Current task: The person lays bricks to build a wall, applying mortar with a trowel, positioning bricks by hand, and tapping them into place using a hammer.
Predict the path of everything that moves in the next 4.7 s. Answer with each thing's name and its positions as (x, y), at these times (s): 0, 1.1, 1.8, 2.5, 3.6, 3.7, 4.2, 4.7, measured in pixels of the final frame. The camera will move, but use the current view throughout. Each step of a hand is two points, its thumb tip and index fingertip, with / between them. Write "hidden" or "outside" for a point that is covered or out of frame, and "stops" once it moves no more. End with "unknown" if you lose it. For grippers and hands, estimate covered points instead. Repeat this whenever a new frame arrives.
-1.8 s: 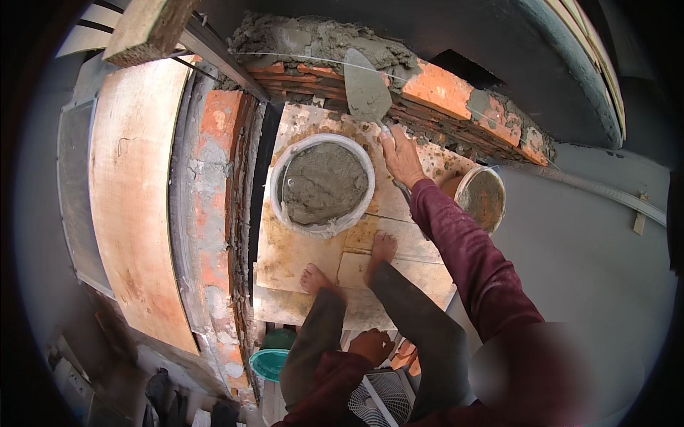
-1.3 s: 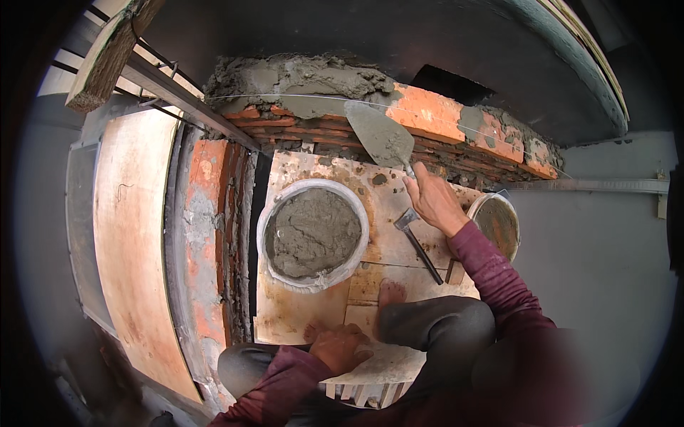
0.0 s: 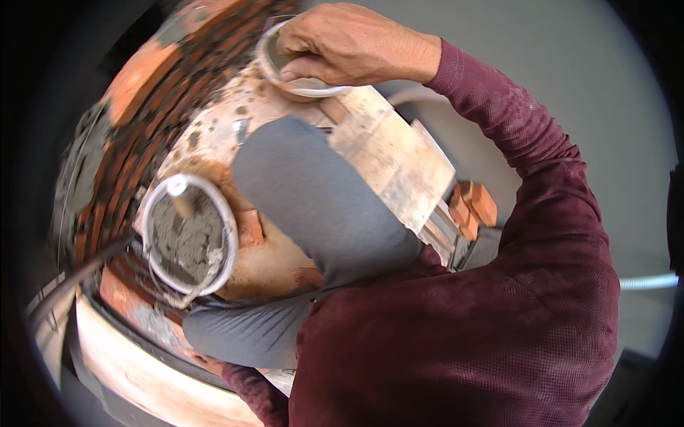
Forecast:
whole orange clay brick: hidden (461, 202) (365, 145) (338, 117) (29, 203) (33, 214) (50, 240) (51, 251)
left hand: (193, 355)/(187, 352) (189, 316)/(164, 310) (231, 365)/(212, 350) (215, 353)/(189, 358) (227, 342)/(203, 345) (222, 341)/(203, 343) (243, 352)/(213, 351) (239, 356)/(214, 349)
right hand: (281, 88)/(296, 65) (465, 203)/(477, 204) (387, 156)/(383, 153) (346, 137)/(360, 109) unknown

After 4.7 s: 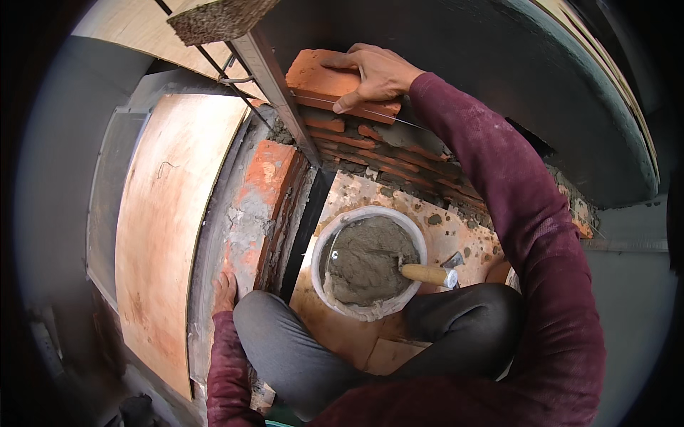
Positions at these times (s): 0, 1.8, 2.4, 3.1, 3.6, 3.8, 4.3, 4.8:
metal brick hammer: (453, 262) (449, 285) (388, 87) (377, 87) (376, 57) (354, 77) (349, 75) (376, 43)
left hand: (231, 300)/(230, 272) (300, 112)/(306, 82) (312, 99)/(306, 76) (300, 92)/(306, 79) (270, 105)/(297, 81) (271, 102)/(297, 82) (275, 101)/(295, 84) (327, 138)/(328, 94)
right hand: (341, 113)/(330, 62) (457, 305)/(464, 301) (454, 149)/(445, 107) (432, 138)/(417, 108) (430, 120)/(414, 85) (421, 123)/(406, 93) (419, 141)/(403, 105) (417, 87)/(401, 58)

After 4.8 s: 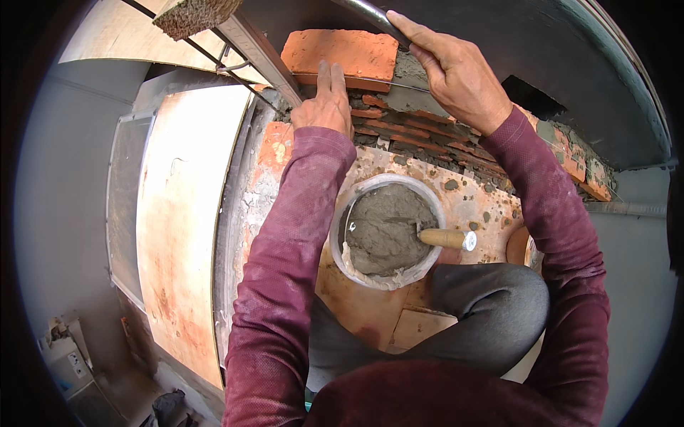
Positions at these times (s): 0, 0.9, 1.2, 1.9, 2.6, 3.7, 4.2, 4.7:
steel trowel with wooden handle: (436, 237) (436, 237) (436, 237) (436, 237) (436, 237) (439, 224) (448, 233) (436, 256)
metal brick hammer: (369, 13) (375, 41) (401, 64) (398, 67) (521, 240) hidden hidden hidden
left hand: (333, 110)/(328, 68) (338, 92)/(334, 67) (343, 82)/(336, 65) (327, 85)/(331, 70) (339, 218)/(316, 181) (352, 209)/(348, 202) (345, 200)/(349, 198) (363, 203)/(367, 201)
right hand: (412, 48)/(392, 22) (432, 77)/(411, 50) (461, 110)/(441, 78) (457, 118)/(442, 86) (507, 293)/(512, 290) (452, 232)/(454, 200) (477, 252)/(482, 230) (432, 263)/(436, 256)

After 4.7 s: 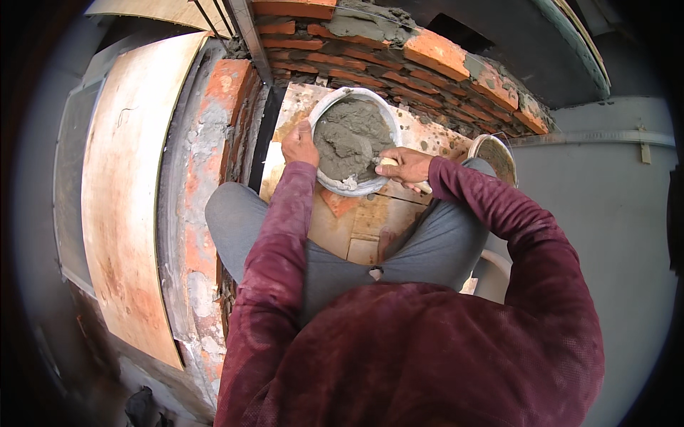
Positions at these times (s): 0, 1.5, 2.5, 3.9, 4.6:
steel trowel with wooden handle: (379, 161) (493, 13) (458, 14) (422, 59) (428, 98)
left hand: (306, 118)/(308, 123) (364, 44)/(384, 53) unknown
right hand: (377, 172)/(379, 171) (495, 47)/(496, 45) (461, 15)/(455, 19) (412, 100)/(408, 109) (440, 149)/(449, 144)

